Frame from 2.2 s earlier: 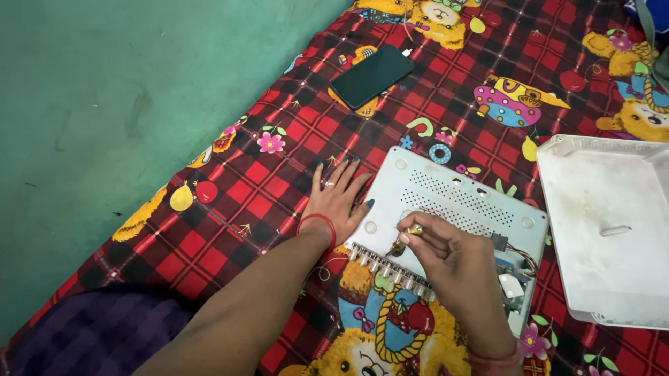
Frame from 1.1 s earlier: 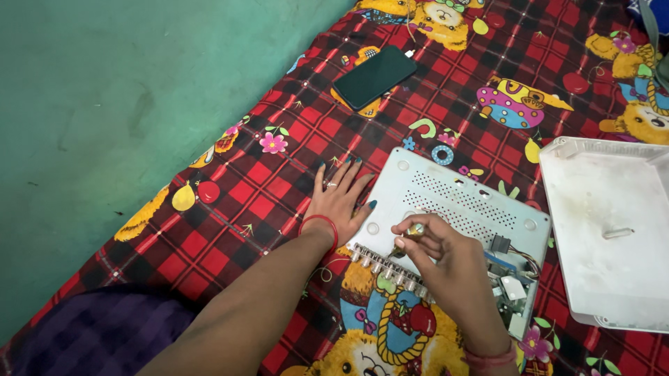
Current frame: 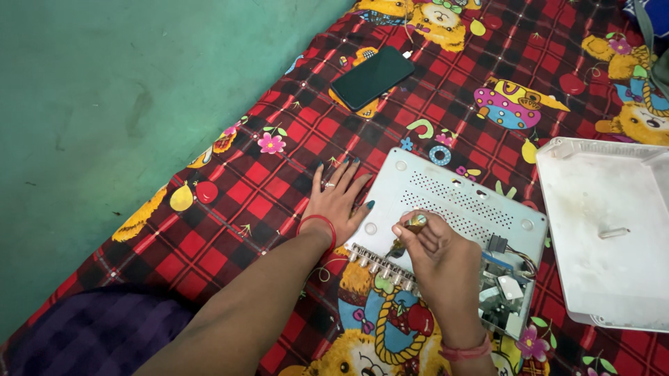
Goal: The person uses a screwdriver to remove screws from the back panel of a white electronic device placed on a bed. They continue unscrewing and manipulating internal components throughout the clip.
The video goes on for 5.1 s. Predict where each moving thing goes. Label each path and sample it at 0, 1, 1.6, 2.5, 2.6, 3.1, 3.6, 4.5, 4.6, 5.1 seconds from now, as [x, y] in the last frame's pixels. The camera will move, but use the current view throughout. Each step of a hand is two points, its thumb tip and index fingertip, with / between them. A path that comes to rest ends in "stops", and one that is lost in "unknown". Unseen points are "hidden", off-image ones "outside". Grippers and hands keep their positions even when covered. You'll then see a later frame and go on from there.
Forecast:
right hand: [399, 229]/[404, 219] [405, 229]/[413, 216] [409, 236]/[409, 216] [423, 232]/[404, 224] [422, 233]/[407, 223] [420, 225]/[410, 219] [419, 229]/[413, 209] [408, 248]/[407, 232] [407, 247]/[407, 231] [400, 237]/[414, 228]

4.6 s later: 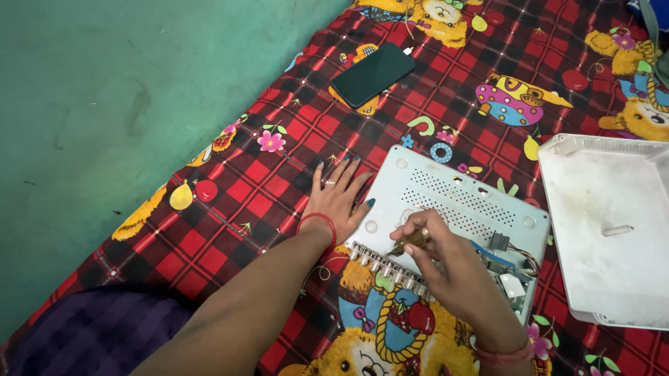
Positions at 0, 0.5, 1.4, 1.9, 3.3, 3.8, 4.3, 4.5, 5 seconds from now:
yellow translucent screwdriver: [409, 241] [409, 238] [406, 238] [414, 259] [412, 238] [408, 235] [407, 232] [414, 234] [418, 232]
right hand: [407, 245]/[408, 229] [401, 235]/[415, 225] [433, 213]/[407, 233] [412, 235]/[421, 271] [414, 238]/[407, 226] [404, 235]/[405, 219] [402, 229]/[416, 224] [409, 222]/[429, 231] [418, 226]/[425, 217]

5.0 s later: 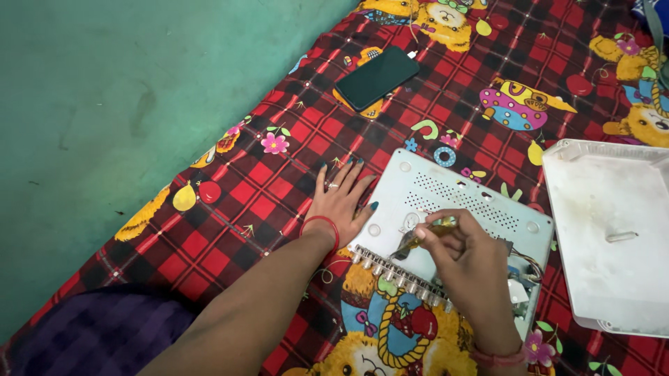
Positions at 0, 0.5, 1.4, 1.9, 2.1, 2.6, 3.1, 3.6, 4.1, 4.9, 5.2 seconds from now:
yellow translucent screwdriver: [421, 236] [413, 241] [413, 241] [414, 240] [413, 242] [416, 236] [428, 231] [460, 231] [471, 229] [438, 223] [433, 222]
right hand: [421, 229]/[429, 221] [411, 242]/[414, 231] [410, 242]/[413, 232] [411, 241]/[414, 234] [408, 241]/[411, 232] [412, 232]/[425, 229] [424, 231]/[434, 224] [465, 222]/[474, 214] [478, 220]/[487, 219] [433, 222]/[451, 210] [434, 219]/[444, 210]

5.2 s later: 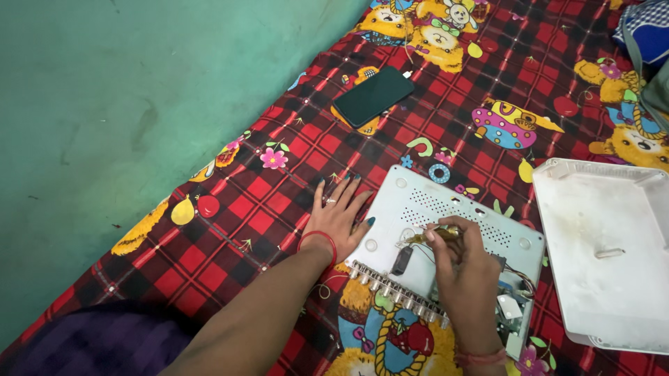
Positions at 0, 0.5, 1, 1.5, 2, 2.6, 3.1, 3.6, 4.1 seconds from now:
right hand: [432, 234]/[442, 225] [438, 232]/[449, 219] [437, 231]/[448, 217] [435, 230]/[449, 207] [444, 226]/[440, 201] [437, 224]/[439, 208] [436, 223]/[440, 212] [430, 226]/[442, 218] [431, 233]/[439, 202]

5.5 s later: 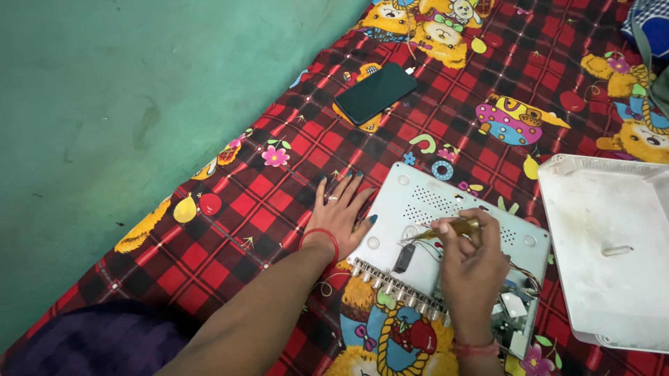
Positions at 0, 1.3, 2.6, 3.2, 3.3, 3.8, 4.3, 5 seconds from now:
yellow translucent screwdriver: [439, 231] [432, 233] [432, 234] [430, 240] [427, 236] [427, 230] [433, 243] [435, 228]
right hand: [447, 226]/[461, 214] [433, 231]/[444, 220] [437, 234]/[447, 219] [469, 226]/[438, 232] [461, 222]/[432, 235] [460, 197]/[455, 226] [477, 221]/[445, 233] [432, 216]/[449, 215]

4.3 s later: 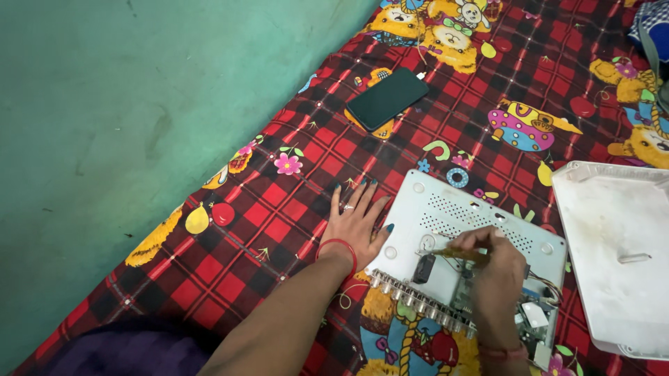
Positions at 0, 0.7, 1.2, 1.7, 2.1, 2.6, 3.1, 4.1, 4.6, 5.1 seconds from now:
yellow translucent screwdriver: [458, 254] [459, 239] [456, 238] [456, 237] [454, 238] [456, 238] [448, 236] [460, 247] [452, 241] [457, 233]
right hand: [503, 232]/[470, 244] [456, 226]/[473, 225] [455, 231]/[467, 226] [470, 219]/[470, 226] [457, 220]/[469, 220] [463, 223]/[467, 221] [466, 215]/[457, 222] [499, 218]/[474, 238] [439, 230]/[465, 233] [459, 227]/[475, 223]

